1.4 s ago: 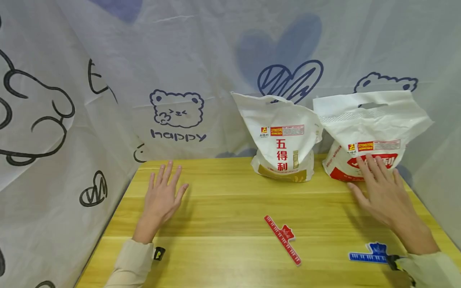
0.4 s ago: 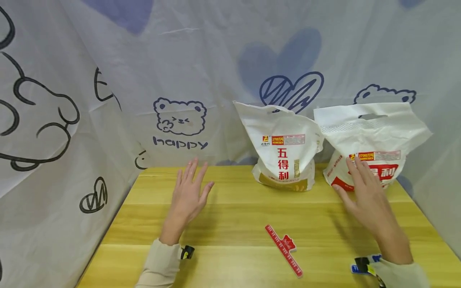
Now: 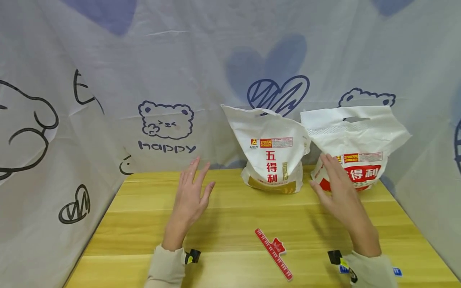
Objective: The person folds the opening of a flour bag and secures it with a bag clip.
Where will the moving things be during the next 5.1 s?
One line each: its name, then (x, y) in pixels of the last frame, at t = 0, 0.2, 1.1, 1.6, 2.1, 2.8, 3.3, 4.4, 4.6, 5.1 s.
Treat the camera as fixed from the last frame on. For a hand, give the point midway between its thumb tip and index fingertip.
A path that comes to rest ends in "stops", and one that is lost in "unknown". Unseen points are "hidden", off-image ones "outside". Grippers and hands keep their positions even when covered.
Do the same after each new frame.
left hand: (210, 172) (216, 170) (240, 176) (251, 178) (261, 177) stops
right hand: (309, 168) (308, 164) (292, 169) (286, 174) (284, 177) stops

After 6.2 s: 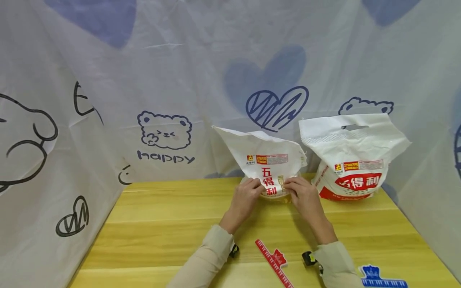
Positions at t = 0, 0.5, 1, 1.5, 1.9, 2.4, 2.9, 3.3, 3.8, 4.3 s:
white and gold flour bag: (267, 169) (264, 170) (262, 173) (259, 175) (256, 177) (252, 180) (248, 183) (246, 183) (243, 185) (240, 189)
left hand: (260, 186) (259, 189) (256, 191) (253, 195) (251, 196) (246, 200) (243, 203) (239, 205) (234, 208) (233, 212)
right hand: (280, 185) (279, 188) (276, 191) (275, 193) (272, 196) (268, 199) (265, 202) (262, 203) (259, 207) (259, 209)

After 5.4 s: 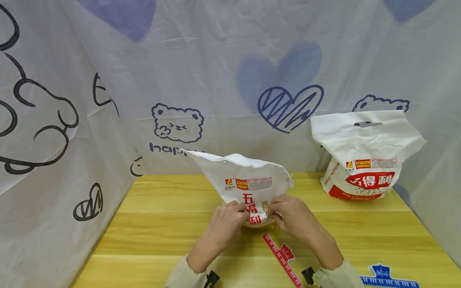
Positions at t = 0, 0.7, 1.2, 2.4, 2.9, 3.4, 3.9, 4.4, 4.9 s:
left hand: (238, 214) (240, 217) (238, 216) (243, 194) (239, 176) (245, 155) (243, 154) (232, 155) (243, 158)
right hand: (266, 213) (266, 215) (266, 214) (270, 193) (285, 173) (284, 170) (282, 174) (284, 175) (281, 178)

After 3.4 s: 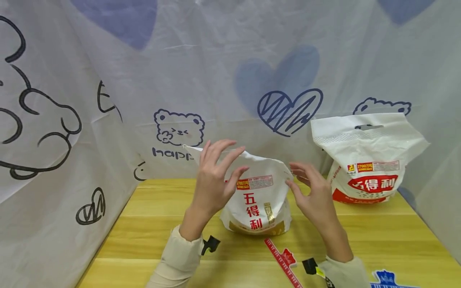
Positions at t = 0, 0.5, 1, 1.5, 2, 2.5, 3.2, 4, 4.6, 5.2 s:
left hand: (244, 158) (243, 157) (232, 158) (243, 161) (235, 160) (235, 160) (226, 160) stops
right hand: (284, 172) (283, 177) (284, 178) (281, 182) (279, 178) (282, 180) (285, 178) (285, 178) (284, 181) (291, 183)

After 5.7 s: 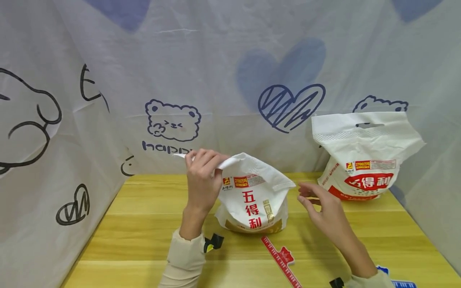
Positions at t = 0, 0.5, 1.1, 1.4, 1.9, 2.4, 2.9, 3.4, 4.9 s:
right hand: (294, 190) (294, 200) (290, 212) (288, 219) (288, 224) (284, 231) (279, 240) (279, 245) (282, 246)

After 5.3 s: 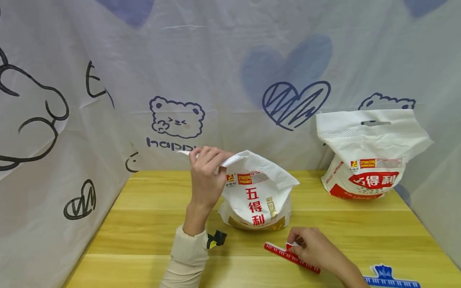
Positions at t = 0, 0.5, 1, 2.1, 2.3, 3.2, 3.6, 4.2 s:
red bag clip: (292, 256) (295, 256) (297, 255) (303, 237) (302, 236) (309, 227) (311, 223) (313, 219)
right hand: (284, 242) (286, 242) (291, 245) (297, 227) (297, 227) (305, 218) (307, 216) (308, 211)

